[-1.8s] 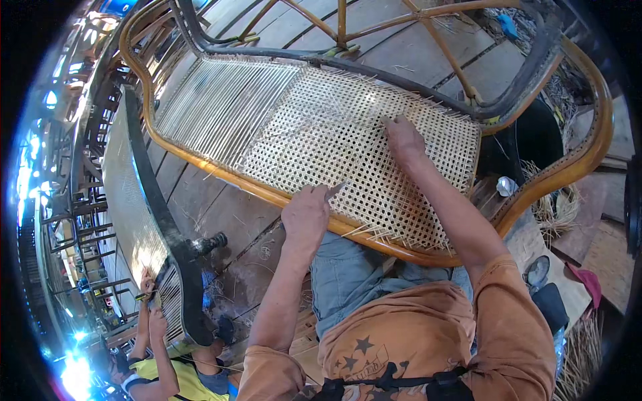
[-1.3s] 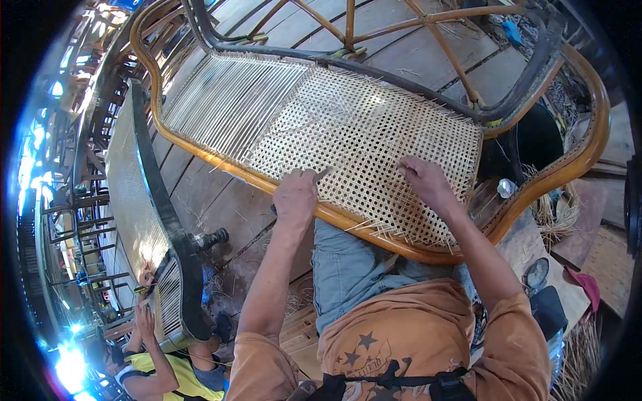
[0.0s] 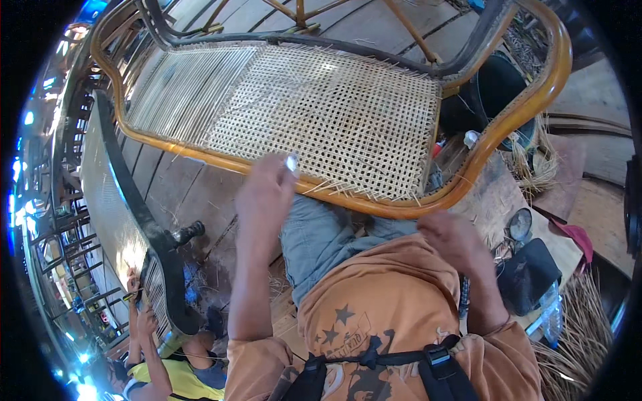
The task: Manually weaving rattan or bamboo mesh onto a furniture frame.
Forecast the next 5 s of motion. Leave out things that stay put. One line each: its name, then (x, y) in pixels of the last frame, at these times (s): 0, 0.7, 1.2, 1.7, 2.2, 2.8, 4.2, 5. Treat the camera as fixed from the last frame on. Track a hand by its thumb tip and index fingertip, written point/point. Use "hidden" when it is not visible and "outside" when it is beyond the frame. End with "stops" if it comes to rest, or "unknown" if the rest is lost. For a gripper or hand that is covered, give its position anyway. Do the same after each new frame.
small knife with dark handle: (291, 163) (329, 238) (362, 221) hidden hidden (403, 245) (329, 213) (401, 228)
thin rattan strand: hidden (398, 232) (486, 246) hidden hidden (425, 239) (468, 188) (448, 206)
left hand: (297, 170)/(286, 160) (344, 243)/(336, 245) (375, 226)/(369, 224) (439, 363)/(428, 362) (410, 344)/(408, 341) (414, 252)/(412, 243) (333, 215)/(326, 213) (419, 224)/(418, 219)
right hand: (426, 231)/(422, 222) (455, 223)/(455, 218) (491, 247)/(491, 245) (471, 292)/(470, 291) (475, 300)/(475, 300) (440, 239)/(440, 237) (509, 188)/(509, 180) (490, 225)/(484, 225)

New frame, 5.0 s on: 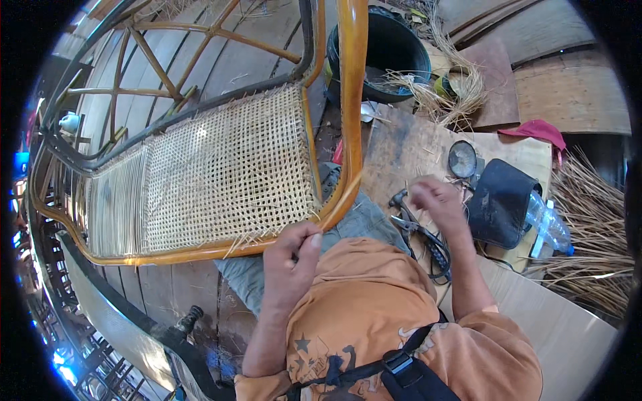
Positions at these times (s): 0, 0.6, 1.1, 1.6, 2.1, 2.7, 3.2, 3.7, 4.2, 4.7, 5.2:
small knife with dark handle: (299, 251) (317, 249) (267, 193) (204, 156) (281, 156) (293, 146) (248, 150) (257, 128) (250, 138) (243, 147) (183, 212)
thin rattan strand: (339, 204) (318, 228) (312, 163) (308, 107) (305, 66) (297, 122) (293, 123) (294, 125) (296, 126) (293, 130) (295, 111)
left hand: (314, 238)/(314, 233) (315, 248)/(312, 235) (267, 201)/(261, 192) (205, 161)/(195, 155) (275, 164)/(270, 171) (287, 159)/(282, 173) (279, 147)/(281, 150) (287, 141)/(289, 139) (284, 144)/(282, 148) (287, 148)/(285, 148) (250, 181)/(230, 198)
right hand: (415, 187)/(411, 189) (322, 238)/(316, 221) (521, 53)/(514, 38) (369, 75)/(365, 79) (344, 69)/(343, 73) (318, 125)/(322, 125) (319, 126)/(325, 124) (321, 130)/(326, 131) (320, 132)/(323, 134) (309, 132)/(311, 133) (385, 51)/(372, 53)

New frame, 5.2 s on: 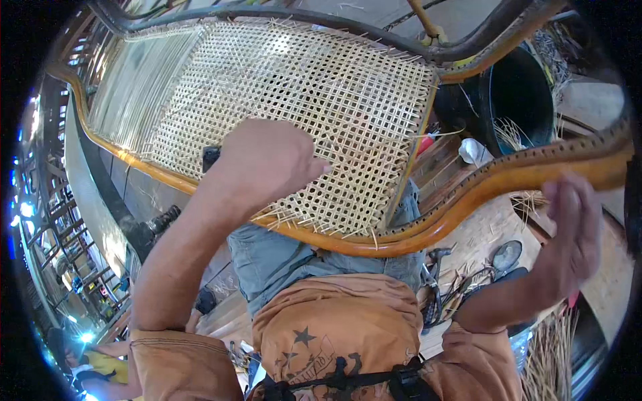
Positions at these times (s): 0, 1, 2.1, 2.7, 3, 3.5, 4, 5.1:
small knife with dark handle: (212, 157) (327, 114) (350, 124) (341, 122) (338, 118) (338, 115) (258, 150) (348, 148)
thin rattan strand: (441, 134) (413, 138) hidden hidden hidden hidden hidden (431, 124)
left hand: (323, 165)/(284, 166) (366, 135)/(372, 126) (391, 144)/(391, 136) (384, 141)/(387, 135) (381, 145)/(389, 136) (383, 127)/(382, 119) (335, 145)/(312, 137) (349, 157)/(333, 150)
right hand: (581, 208)/(567, 181) (412, 141)/(417, 143) (409, 147)/(416, 142) (417, 142)/(420, 139) (415, 140)/(416, 140) (418, 142)/(417, 136) (416, 136)/(412, 129) (433, 125)/(440, 125)

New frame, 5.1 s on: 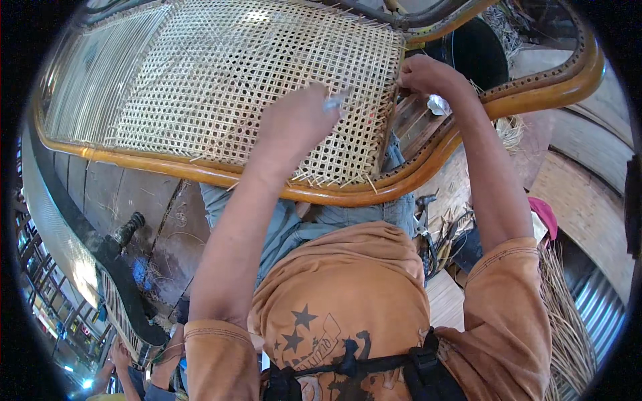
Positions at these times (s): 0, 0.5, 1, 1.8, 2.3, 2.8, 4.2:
small knife with dark handle: (333, 102) (340, 102) (261, 153) (191, 105) (388, 68) (385, 69) (331, 117)
thin rattan strand: (399, 84) (403, 84) (398, 82) (396, 110) stops
left hand: (336, 109)/(317, 106) (333, 115)/(321, 120) (262, 163)/(248, 168) (203, 118)/(196, 120) (387, 78)/(371, 81) (385, 80)/(373, 83) (327, 124)/(313, 119)
right hand: (402, 85)/(407, 85) (419, 74)/(424, 72) (404, 81)/(406, 78) (485, 150)/(483, 145) (445, 132)/(448, 129) (445, 134)/(449, 131) (482, 161)/(481, 157)

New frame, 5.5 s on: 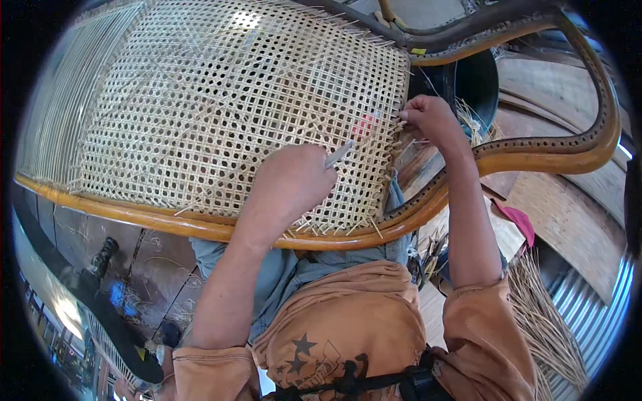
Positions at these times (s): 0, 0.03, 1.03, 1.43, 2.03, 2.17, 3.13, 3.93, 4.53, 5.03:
small knife with dark handle: (337, 155) (337, 155) (337, 160) (338, 163) (342, 164) (344, 165) (343, 164) (334, 167) (301, 174) (363, 109)
thin rattan strand: (403, 147) (403, 147) (403, 147) (403, 147) (403, 147) (411, 138) (408, 143) (400, 129) (334, 156) (379, 125)
left hand: (324, 172)/(311, 177) (324, 172)/(310, 177) (323, 176)/(310, 179) (325, 176)/(313, 180) (328, 179)/(317, 181) (328, 179)/(318, 181) (326, 179)/(315, 180) (323, 178)/(309, 183) (302, 186)/(282, 191) (362, 123)/(344, 125)
right hand: (404, 114)/(406, 117) (403, 114)/(405, 117) (411, 103)/(409, 116) (403, 118)/(406, 116) (428, 100)/(423, 98) (422, 109)/(422, 108) (406, 115)/(407, 115) (402, 112)/(405, 110) (324, 145)/(310, 139) (398, 128)/(396, 128)

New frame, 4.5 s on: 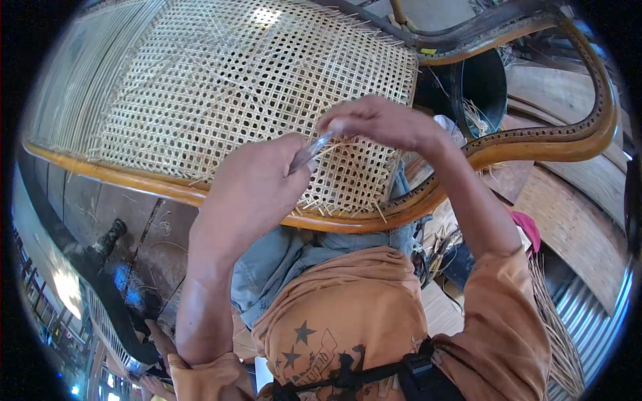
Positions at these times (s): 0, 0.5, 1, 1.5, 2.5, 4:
small knife with dark handle: (309, 152) (370, 97) (362, 100) (349, 98) (322, 96) (240, 97)
thin rattan strand: (341, 140) (385, 114) (420, 139) (394, 128) hidden hidden
left hand: (309, 163)/(290, 168) (368, 110)/(352, 112) (362, 105)/(340, 110) (349, 123)/(341, 124) (367, 123)/(367, 116) (321, 119)/(299, 113)
right hand: (331, 128)/(319, 125) (402, 117)/(401, 119) (431, 124)/(423, 122) (401, 128)/(401, 130) (420, 101)/(417, 101) (382, 95)/(389, 83)

